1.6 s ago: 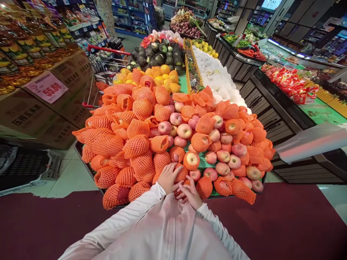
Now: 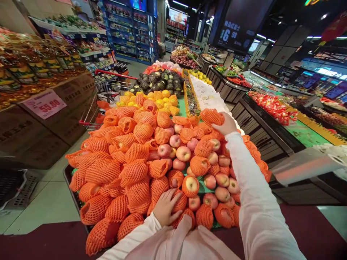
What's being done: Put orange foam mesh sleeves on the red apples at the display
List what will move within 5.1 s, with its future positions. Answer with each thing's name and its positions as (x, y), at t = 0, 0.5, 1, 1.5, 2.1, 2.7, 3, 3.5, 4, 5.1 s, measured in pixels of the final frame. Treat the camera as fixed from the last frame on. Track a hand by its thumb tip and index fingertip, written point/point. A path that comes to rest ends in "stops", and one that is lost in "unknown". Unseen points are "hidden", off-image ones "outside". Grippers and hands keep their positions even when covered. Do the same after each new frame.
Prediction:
apple in orange mesh sleeve: (178, 201) (180, 208) (183, 215) (185, 223) stops
orange foam mesh sleeve: (212, 117) (201, 216) (203, 220) (223, 226) (237, 214) (243, 223) (256, 224) (250, 221) (257, 243) (252, 234)
pinkish red apple: (194, 203) (194, 203) (194, 203) (194, 203) (194, 203) (194, 203) (194, 203) (194, 203) (194, 203) (214, 196)
left hand: (180, 212)/(182, 194) (194, 248)/(187, 205) (183, 224)/(179, 207) (182, 182)/(182, 171) (209, 202)/(203, 196) (247, 234)/(240, 240) (259, 226)/(249, 228) (252, 229)/(245, 209) (246, 226)/(250, 221) (221, 198)/(213, 192)
right hand: (212, 125)/(216, 116) (206, 223)/(208, 204) (211, 222)/(210, 209) (228, 225)/(229, 220) (245, 218)/(239, 209) (247, 222)/(242, 214) (260, 227)/(256, 211) (261, 215)/(256, 212) (253, 224)/(240, 220) (261, 228)/(237, 215)

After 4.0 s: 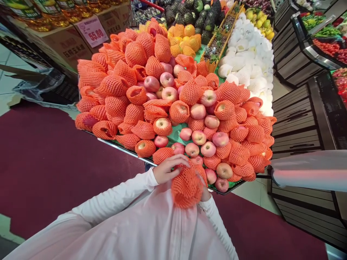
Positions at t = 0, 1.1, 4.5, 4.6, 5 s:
orange foam mesh sleeve: (188, 186) (189, 180) (200, 179) (200, 178) (192, 183)
pinkish red apple: (178, 149) (180, 143) (197, 179) (197, 178) (192, 182)
left hand: (183, 168)/(191, 168) (178, 140)/(178, 136) (187, 174)/(180, 172) (184, 169)/(177, 168) (185, 168)/(182, 168)
right hand: (194, 173)/(189, 169) (198, 178)/(189, 164) (197, 182)/(193, 172) (200, 182)/(193, 171) (196, 190)/(199, 167)

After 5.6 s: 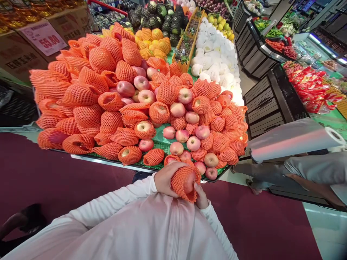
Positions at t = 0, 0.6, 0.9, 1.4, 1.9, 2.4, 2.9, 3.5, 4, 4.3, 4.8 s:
orange foam mesh sleeve: (185, 182) (156, 165) (162, 139) (153, 130) (145, 135) (144, 133) (141, 134) (138, 140) stops
pinkish red apple: (187, 182) (156, 165) (162, 139) (153, 130) (145, 135) (144, 134) (141, 134) (138, 140) stops
red apple: (146, 144) (146, 144) (145, 145) (145, 145) (144, 146) (142, 146) (107, 125) (106, 125) (110, 125) (113, 126) (144, 141)
left hand: (182, 196)/(189, 166) (161, 168)/(168, 152) (148, 150)/(155, 145) (152, 145)/(155, 145) (138, 150)/(145, 139) (139, 152)/(143, 138) (112, 133)/(97, 117) (111, 133)/(94, 115) (116, 135)/(99, 117) (119, 136)/(104, 117) (144, 149)/(146, 135)
right hand: (195, 182)/(184, 173) (161, 174)/(172, 154) (164, 145)/(181, 137) (158, 136)/(175, 130) (153, 147)/(159, 132) (152, 149)/(158, 131) (143, 147)/(156, 134) (145, 153)/(153, 136) (145, 151)/(152, 143) (143, 151)/(155, 140) (147, 163)/(155, 152)

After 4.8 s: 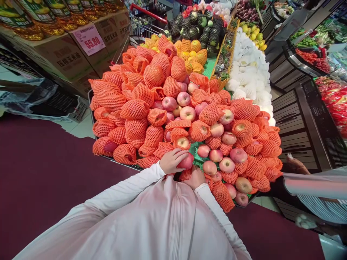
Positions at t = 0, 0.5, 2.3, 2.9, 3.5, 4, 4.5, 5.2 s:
red apple: (185, 160) (165, 151) (179, 170) stops
orange foam mesh sleeve: (186, 176) (191, 174) hidden (193, 178) (192, 169) (185, 170) (192, 174) (203, 182)
left hand: (186, 169)/(188, 156) (167, 159)/(164, 143) (179, 181)/(183, 163) (178, 150)/(177, 140) (185, 170)/(184, 165) (181, 168)/(181, 161) (173, 151)/(170, 159) (199, 189)/(187, 189)
right hand: (182, 180)/(188, 168) (189, 182)/(191, 169) unknown

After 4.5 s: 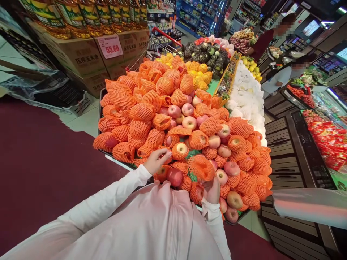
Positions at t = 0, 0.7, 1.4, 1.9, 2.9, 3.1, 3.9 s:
orange foam mesh sleeve: (188, 179) (197, 186) (219, 212) (217, 210) (213, 216) (214, 216) (210, 203)
left hand: (173, 154)/(168, 161) (194, 193)/(182, 192) (222, 222)/(212, 216) (216, 225)/(217, 217) (212, 225)/(210, 208) (217, 220)/(214, 204) (203, 199)/(207, 192)

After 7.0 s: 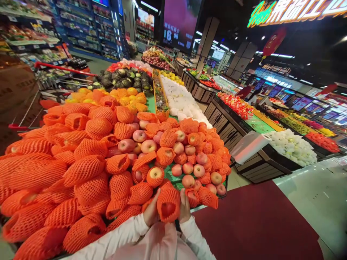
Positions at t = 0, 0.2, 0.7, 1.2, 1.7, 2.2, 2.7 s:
red apple: (169, 206) (165, 208) (163, 204) (161, 199) (160, 199) (160, 202) (168, 204)
orange foam mesh sleeve: (169, 202) (165, 204) (154, 204) (160, 199) (159, 198) (159, 201) (163, 202)

